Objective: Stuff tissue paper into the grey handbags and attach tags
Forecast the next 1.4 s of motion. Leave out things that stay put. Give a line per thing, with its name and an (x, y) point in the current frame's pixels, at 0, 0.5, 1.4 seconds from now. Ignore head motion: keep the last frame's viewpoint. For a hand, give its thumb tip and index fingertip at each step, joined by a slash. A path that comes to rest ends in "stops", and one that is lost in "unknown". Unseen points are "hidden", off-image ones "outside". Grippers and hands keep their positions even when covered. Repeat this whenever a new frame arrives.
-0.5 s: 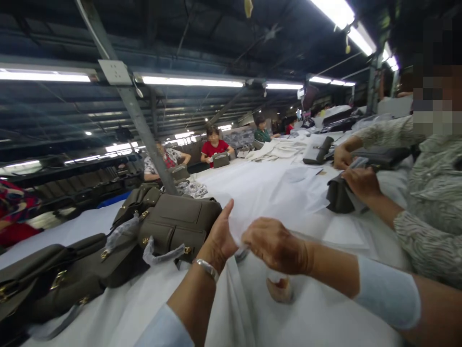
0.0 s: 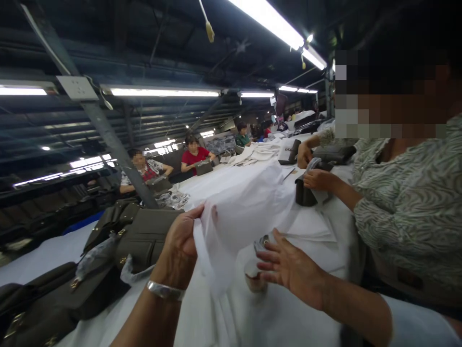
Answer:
left hand: (211, 205)/(219, 201) (214, 249)/(215, 233) unknown
right hand: (274, 229)/(265, 245) (295, 227)/(299, 230) unknown

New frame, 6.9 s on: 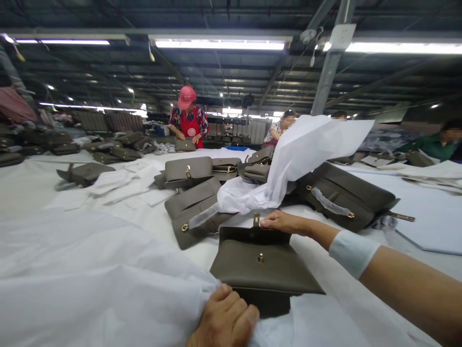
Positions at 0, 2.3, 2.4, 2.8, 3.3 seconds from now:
grey handbag with gold clasp: (261, 265) outside outside outside outside
white tissue paper sheet: (318, 323) (342, 230) (352, 243) (341, 228) (404, 305)
left hand: (248, 314)/(257, 316) (307, 282)/(294, 285) (300, 275)/(291, 280) (299, 263)/(283, 271) (303, 273)/(295, 271)
right hand: (261, 225)/(265, 233) (304, 296)/(291, 274) (307, 305)/(291, 281) (321, 325)/(309, 306) outside

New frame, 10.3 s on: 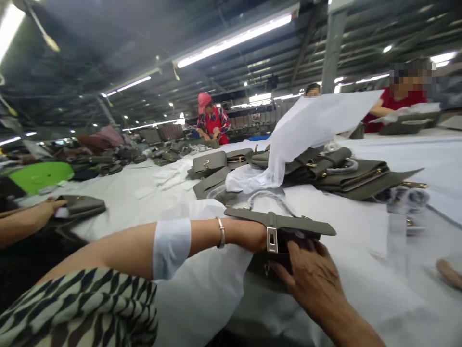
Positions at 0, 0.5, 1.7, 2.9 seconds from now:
grey handbag with gold clasp: (282, 241) (263, 246) (190, 234) (190, 234)
white tissue paper sheet: (202, 284) (182, 278) (136, 257) (174, 209)
right hand: (278, 258)/(285, 238) (239, 266)/(243, 252) (139, 280)/(150, 267) (175, 237)/(182, 225)

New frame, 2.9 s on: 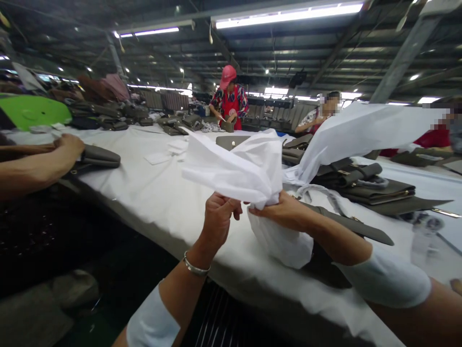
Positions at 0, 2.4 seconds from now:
white tissue paper sheet: (249, 183) (322, 212)
right hand: (250, 211)/(248, 201) (353, 252)/(342, 246)

